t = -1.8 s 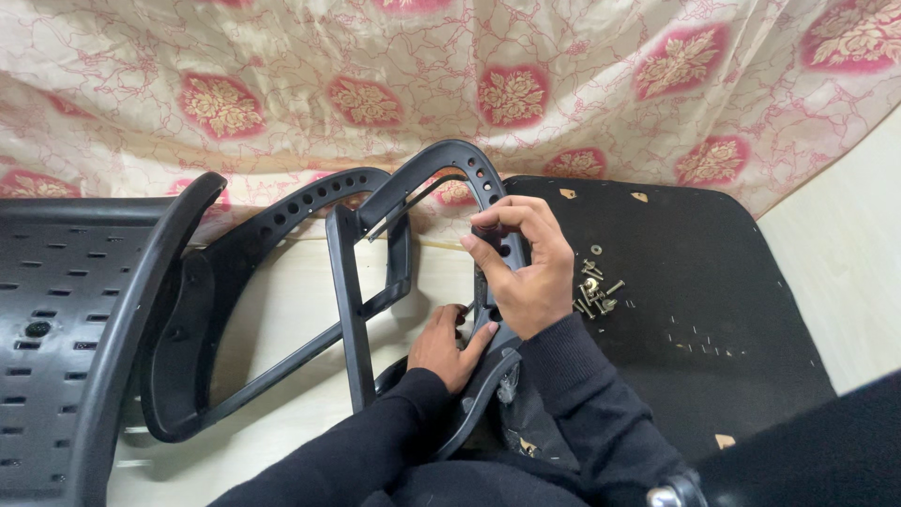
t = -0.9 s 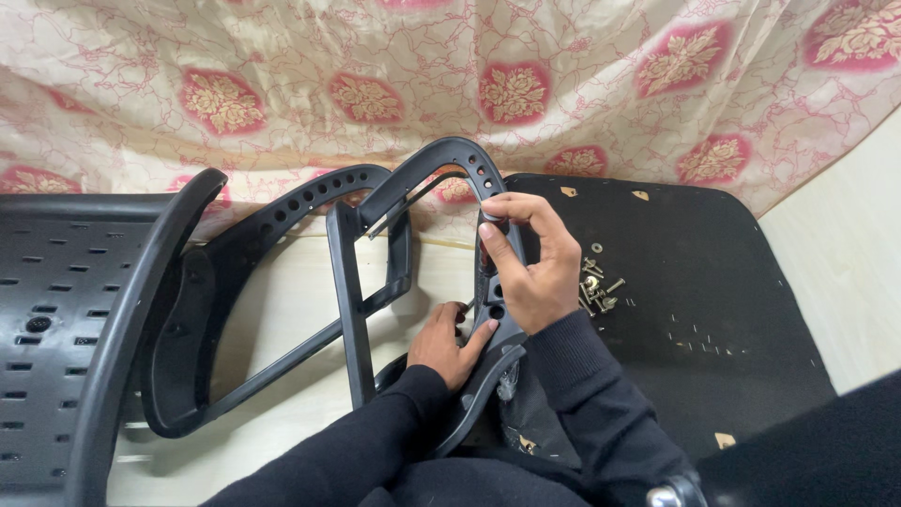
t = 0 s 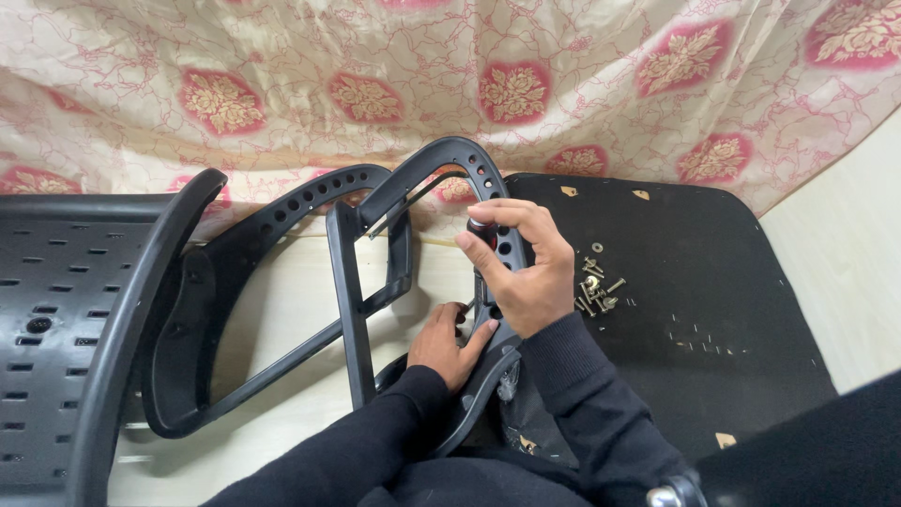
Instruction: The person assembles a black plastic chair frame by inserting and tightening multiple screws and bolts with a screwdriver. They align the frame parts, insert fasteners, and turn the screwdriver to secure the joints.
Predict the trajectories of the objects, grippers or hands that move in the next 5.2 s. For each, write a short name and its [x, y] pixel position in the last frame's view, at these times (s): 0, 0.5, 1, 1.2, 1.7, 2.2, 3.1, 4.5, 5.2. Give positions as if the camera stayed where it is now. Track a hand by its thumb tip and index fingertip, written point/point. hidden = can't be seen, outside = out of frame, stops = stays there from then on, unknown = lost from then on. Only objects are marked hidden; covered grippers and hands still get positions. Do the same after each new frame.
right hand: [462, 241]/[478, 217] [484, 225]/[480, 204] [475, 229]/[498, 218] [484, 226]/[489, 212] [483, 224]/[503, 218] [456, 242]/[475, 231] [463, 235]/[481, 223] [466, 234]/[491, 222] [455, 242]/[465, 224]

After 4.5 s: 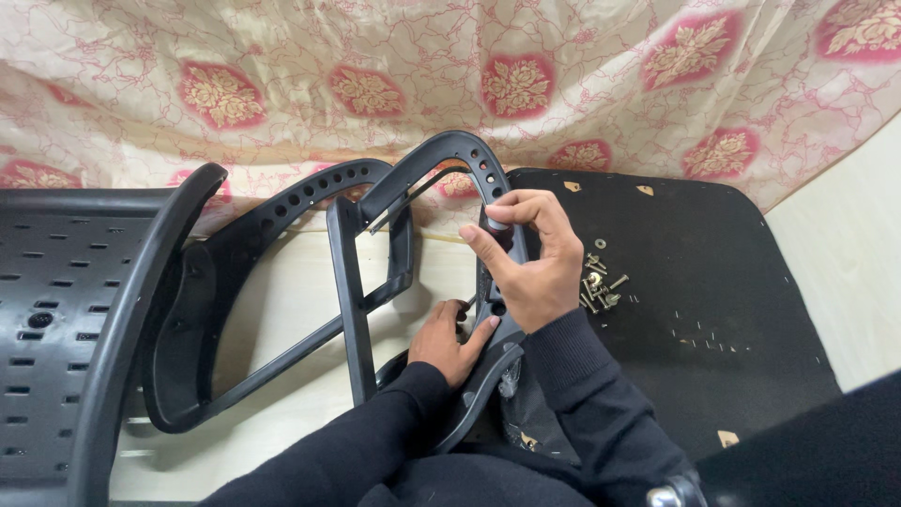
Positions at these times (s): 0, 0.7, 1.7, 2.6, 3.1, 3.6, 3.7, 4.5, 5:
red and black screwdriver: [491, 245] [481, 250] [482, 249] [485, 248] [498, 247] [515, 250] [517, 250] [515, 256] [491, 263]
right hand: [468, 232]/[494, 219] [457, 239]/[467, 221] [481, 229]/[473, 210] [468, 231]/[466, 211] [512, 213]/[502, 200] [546, 205]/[527, 203] [544, 201]/[531, 205] [515, 218]/[513, 252] [505, 208]/[480, 254]

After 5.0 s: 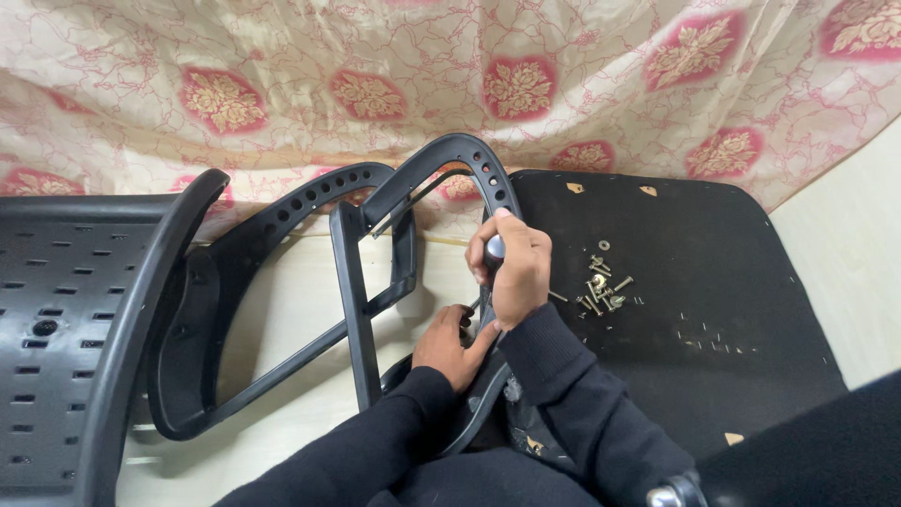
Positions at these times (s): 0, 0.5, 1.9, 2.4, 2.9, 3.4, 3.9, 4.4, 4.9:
red and black screwdriver: [493, 265] [507, 245] [512, 236] [494, 236] [480, 235] [493, 241] [500, 253] [498, 255] [485, 263]
left hand: [497, 326]/[465, 314] [497, 325]/[465, 313] [499, 324]/[465, 315] [498, 325]/[467, 318] [496, 325]/[465, 314] [503, 324]/[480, 295] [505, 324]/[477, 300] stops
right hand: [505, 209]/[482, 256] [497, 203]/[508, 216] [479, 208]/[524, 207] [466, 235]/[485, 216] [466, 231]/[482, 209] [492, 226]/[494, 187] [519, 220]/[507, 208] [504, 226]/[501, 205] [491, 238]/[477, 222]

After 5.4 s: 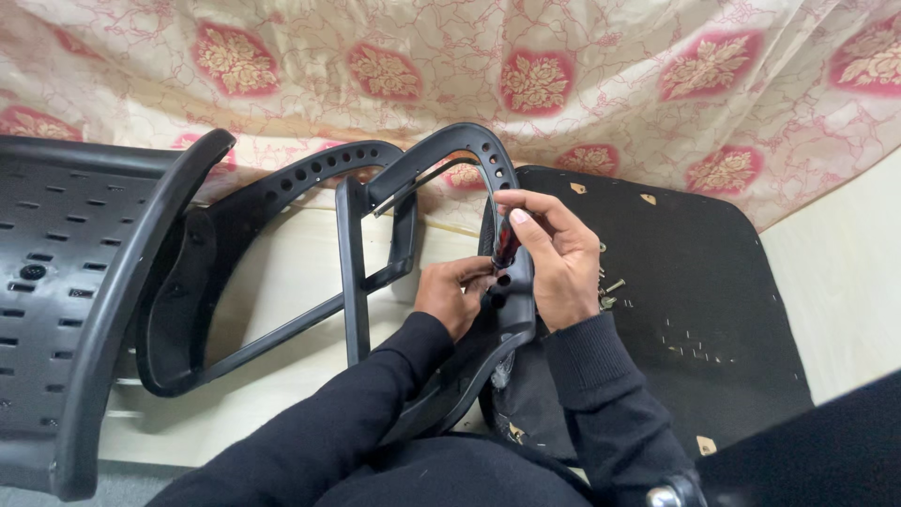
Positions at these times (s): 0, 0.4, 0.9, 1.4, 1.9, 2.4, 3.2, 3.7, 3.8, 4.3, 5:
red and black screwdriver: [505, 244] [508, 251] [508, 251] [513, 253] [500, 244] [501, 241] [500, 244] [472, 237] [453, 241] [491, 239] [506, 248]
left hand: [490, 278]/[500, 264] [500, 288]/[496, 262] [511, 291]/[496, 268] [505, 294]/[489, 272] [504, 291]/[482, 276] [499, 286]/[483, 275] [502, 274]/[510, 249] [493, 287]/[459, 269] [494, 283]/[466, 266] [498, 278]/[502, 251] [503, 280]/[504, 254]
right hand: [518, 213]/[502, 197] [504, 217]/[492, 203] [507, 207]/[491, 193] [515, 204]/[497, 190] [505, 203]/[480, 208] [521, 197]/[489, 208] [513, 194]/[488, 203] [491, 210]/[478, 196] [472, 225]/[473, 197] [494, 216]/[488, 197] [505, 202]/[497, 195]

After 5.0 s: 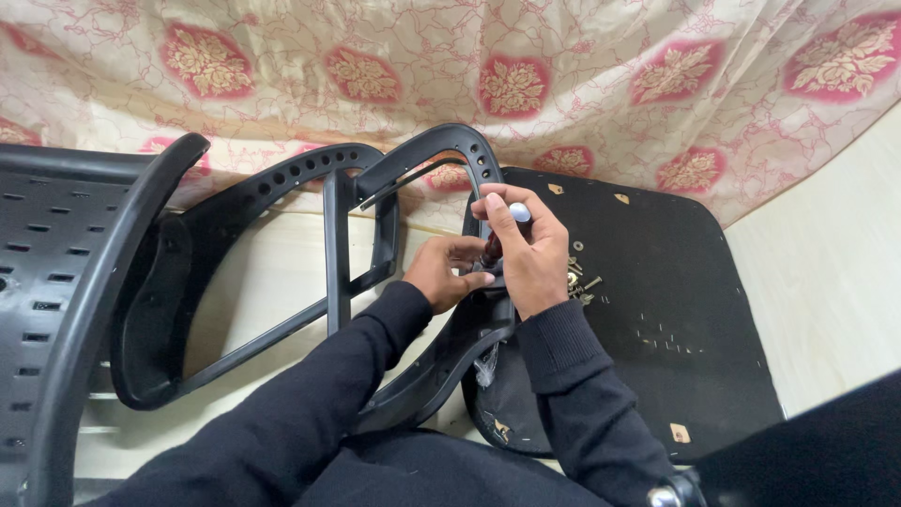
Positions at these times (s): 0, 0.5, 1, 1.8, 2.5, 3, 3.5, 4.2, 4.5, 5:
red and black screwdriver: [496, 245] [492, 243] [484, 238] [485, 235] [484, 233] [488, 232] [530, 226] [479, 294] stops
left hand: [490, 278]/[490, 252] [498, 287]/[474, 261] [479, 276]/[491, 245] [483, 278]/[478, 237] [487, 273]/[491, 231] [491, 291]/[471, 263] [443, 300]/[448, 316] [435, 307]/[452, 310] [438, 306]/[452, 311] [447, 294]/[458, 296]
right hand: [494, 200]/[485, 193] [486, 199]/[482, 185] [476, 204]/[472, 186] [474, 200]/[473, 181] [474, 197]/[476, 176] [477, 199]/[480, 173] [497, 217]/[514, 202] [453, 301]/[453, 283] stops

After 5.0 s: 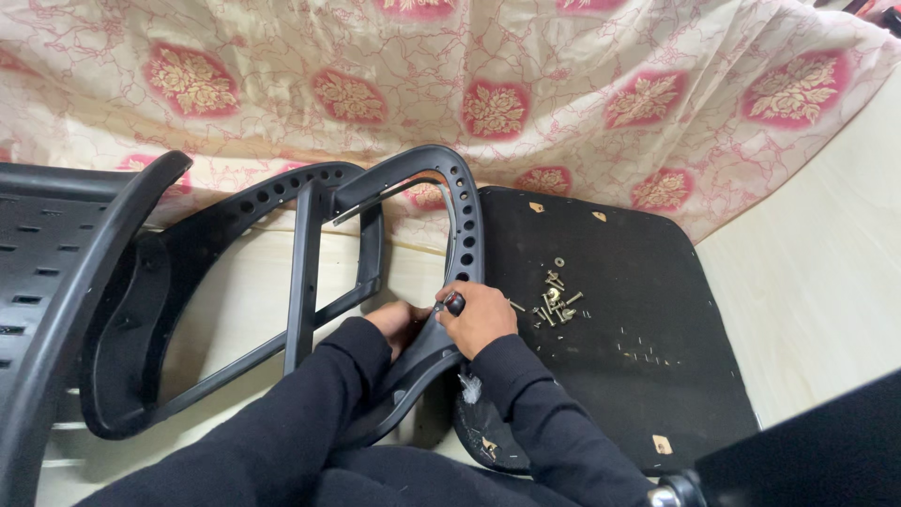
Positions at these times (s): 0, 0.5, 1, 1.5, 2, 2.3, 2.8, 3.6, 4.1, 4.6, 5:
red and black screwdriver: [467, 311] [469, 307] [460, 307] [442, 296] [440, 295] [437, 295] [473, 283] [584, 336] [560, 295] [464, 261] [436, 289]
black plastic chair side frame with holes: [459, 301] [458, 299] [459, 301] [455, 304] [455, 305] [456, 307] [453, 307] [453, 304] [457, 282] [445, 286] [433, 286]
left hand: [430, 309]/[440, 310] [426, 309]/[440, 308] [428, 311]/[440, 310] [425, 315]/[440, 312] [425, 315]/[442, 312] [425, 317]/[442, 312] [425, 321]/[440, 320] [407, 356]/[405, 365] [421, 326]/[418, 330] [382, 289]/[383, 274] [336, 298]/[336, 278]
right hand: [437, 317]/[440, 299] [438, 312]/[442, 292] [439, 309]/[441, 302] [434, 309]/[446, 299] [419, 312]/[444, 295] [423, 316]/[444, 293] [455, 292]/[475, 285] [560, 333]/[557, 343] [550, 266]/[557, 238] [456, 245]/[475, 221] [427, 275]/[443, 252]

